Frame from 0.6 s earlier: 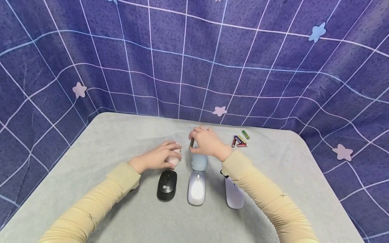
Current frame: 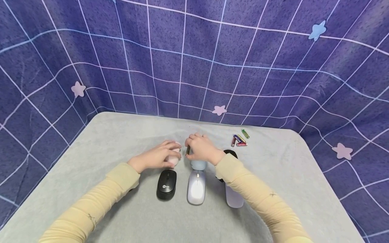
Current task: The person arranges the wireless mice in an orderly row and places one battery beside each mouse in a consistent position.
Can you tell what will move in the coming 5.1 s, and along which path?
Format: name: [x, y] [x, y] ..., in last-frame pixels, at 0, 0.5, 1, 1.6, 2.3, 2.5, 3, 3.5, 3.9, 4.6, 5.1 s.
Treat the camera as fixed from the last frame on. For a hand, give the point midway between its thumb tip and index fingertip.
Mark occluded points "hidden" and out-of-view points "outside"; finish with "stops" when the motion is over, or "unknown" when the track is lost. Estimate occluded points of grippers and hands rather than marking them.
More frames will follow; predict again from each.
right hand: [183, 152] [181, 155] [179, 158] [179, 159] [184, 151] [187, 148] [197, 141] [208, 137] [216, 135] [224, 138] [227, 140]

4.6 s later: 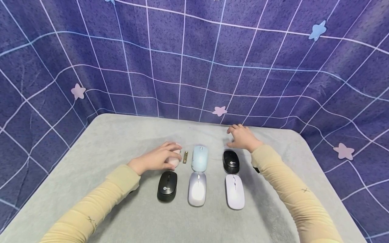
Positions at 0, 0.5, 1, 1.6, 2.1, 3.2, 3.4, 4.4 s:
right hand: [224, 139] [228, 141] [229, 143] [230, 145] [230, 145] [228, 142] [227, 140] [223, 138]

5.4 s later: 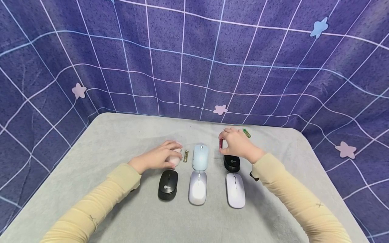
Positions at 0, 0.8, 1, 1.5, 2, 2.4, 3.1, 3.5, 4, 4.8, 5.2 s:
red battery: [221, 144] [217, 153] [216, 155] stops
right hand: [216, 145] [212, 155] [211, 157] [210, 159] [209, 159] [209, 160] [209, 155] [212, 149] [219, 143] [231, 141] [235, 140]

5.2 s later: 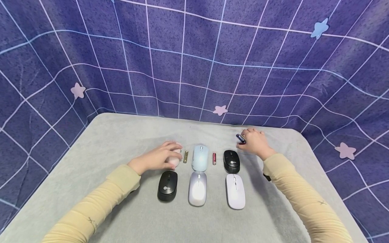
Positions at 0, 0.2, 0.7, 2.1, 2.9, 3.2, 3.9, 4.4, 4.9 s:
red battery: [241, 144] [241, 144] [241, 144] [243, 144] [244, 144] [244, 144] [245, 144] [247, 148] [245, 154]
right hand: [235, 140] [237, 141] [238, 142] [242, 145] [239, 147] [238, 146] [239, 145] [241, 149] [240, 155]

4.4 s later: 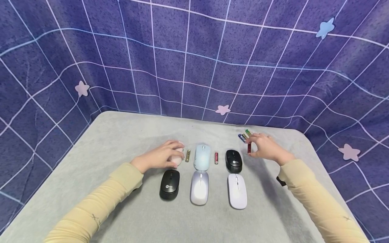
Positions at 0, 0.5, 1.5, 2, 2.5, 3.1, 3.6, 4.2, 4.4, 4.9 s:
red battery: [249, 148] [248, 154] [246, 160] stops
right hand: [243, 149] [242, 154] [240, 161] [240, 162] [240, 163] [240, 160] [239, 152] [238, 146] [238, 144] [238, 140]

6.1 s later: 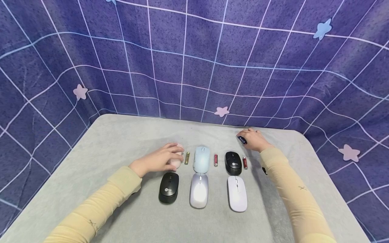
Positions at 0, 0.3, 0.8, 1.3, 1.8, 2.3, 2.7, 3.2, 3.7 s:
dark blue battery: [243, 140] [242, 140] [241, 140] [238, 139] [236, 136] [233, 134] [227, 135] [220, 137] [212, 141]
right hand: [237, 140] [237, 140] [236, 140] [233, 140] [231, 138] [227, 136] [221, 136] [215, 138] [206, 142]

